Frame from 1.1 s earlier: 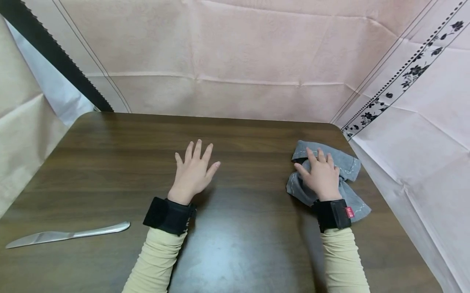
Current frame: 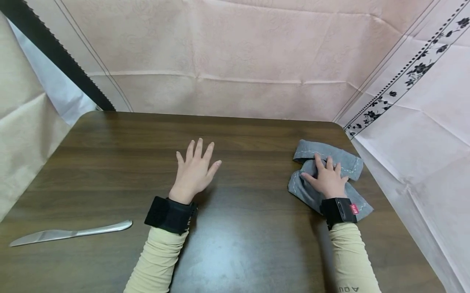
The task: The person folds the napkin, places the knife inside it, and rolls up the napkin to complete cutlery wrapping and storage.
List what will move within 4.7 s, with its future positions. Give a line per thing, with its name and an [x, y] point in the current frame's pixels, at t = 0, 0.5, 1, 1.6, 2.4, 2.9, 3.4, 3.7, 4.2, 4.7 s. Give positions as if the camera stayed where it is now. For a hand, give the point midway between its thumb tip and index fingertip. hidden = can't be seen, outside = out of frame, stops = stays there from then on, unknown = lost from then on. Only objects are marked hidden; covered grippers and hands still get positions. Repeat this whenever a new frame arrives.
gray cloth napkin with white stitching: [330, 178] [328, 178] [327, 177] [325, 178] [328, 179] [328, 178] [325, 173] [323, 166] [302, 161] [269, 155]
right hand: [308, 164] [303, 171] [306, 171] [316, 169] [322, 166] [321, 166] [319, 156] [317, 149] [297, 144] [263, 138]

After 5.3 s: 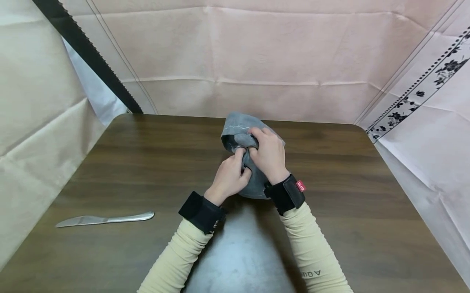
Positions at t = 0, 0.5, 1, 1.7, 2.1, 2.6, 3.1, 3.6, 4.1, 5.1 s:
gray cloth napkin with white stitching: [252, 155] [248, 170] [241, 177] [240, 179] [245, 178] [244, 182] [246, 183] [246, 183] [246, 184] [244, 188]
left hand: [246, 159] [227, 161] [217, 171] [212, 174] [200, 170] [183, 169] [181, 163] [225, 162] [237, 179] [203, 158]
right hand: [250, 138] [259, 147] [265, 171] [284, 166] [316, 150] [339, 159] [345, 164] [282, 161] [269, 169] [272, 173]

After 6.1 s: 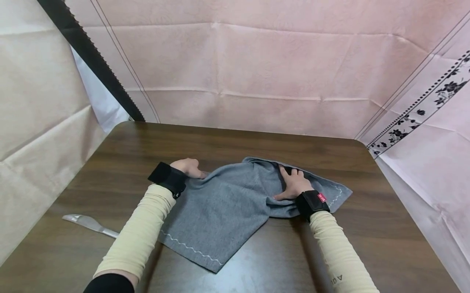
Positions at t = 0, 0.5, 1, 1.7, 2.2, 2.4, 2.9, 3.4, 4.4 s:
left hand: [199, 175] [188, 157] [207, 156] [196, 147] [217, 152] [209, 153] [204, 151] [223, 166] [228, 177]
right hand: [276, 181] [276, 181] [276, 180] [275, 180] [275, 182] [276, 184] [277, 186] [278, 184] [291, 203]

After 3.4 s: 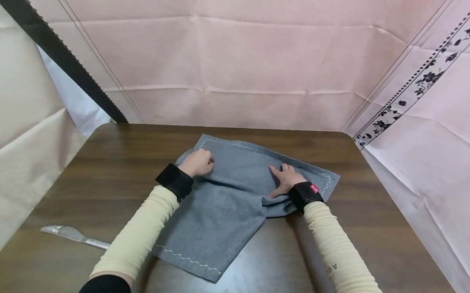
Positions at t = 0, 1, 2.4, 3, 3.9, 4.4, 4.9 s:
gray cloth napkin with white stitching: [234, 194] [235, 192] [240, 197] [239, 194] [242, 195] [247, 196] [247, 197]
left hand: [211, 164] [217, 176] [214, 174] unknown
right hand: [268, 180] [281, 199] [303, 224] [277, 219] [286, 231] [308, 245] [302, 222]

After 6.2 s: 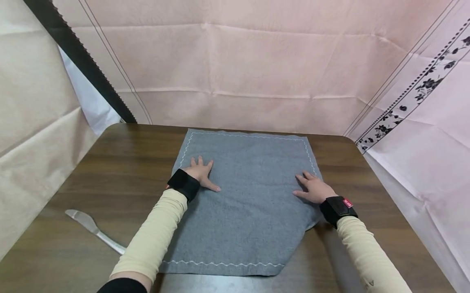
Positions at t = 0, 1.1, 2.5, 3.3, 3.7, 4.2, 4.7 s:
right hand: [295, 183] [307, 202] [327, 210] [336, 213] [298, 198] [297, 204] [297, 205]

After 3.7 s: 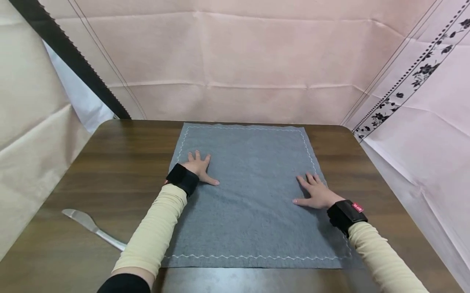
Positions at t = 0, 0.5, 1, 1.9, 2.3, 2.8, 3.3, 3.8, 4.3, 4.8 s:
left hand: [211, 169] [209, 173] [181, 205] [167, 255] [171, 237] [184, 223] [185, 219] [190, 207] [201, 197] [204, 194]
right hand: [296, 189] [295, 196] [294, 197] [294, 198] [292, 196] [220, 219] [205, 235] [196, 217] [211, 203] [234, 180]

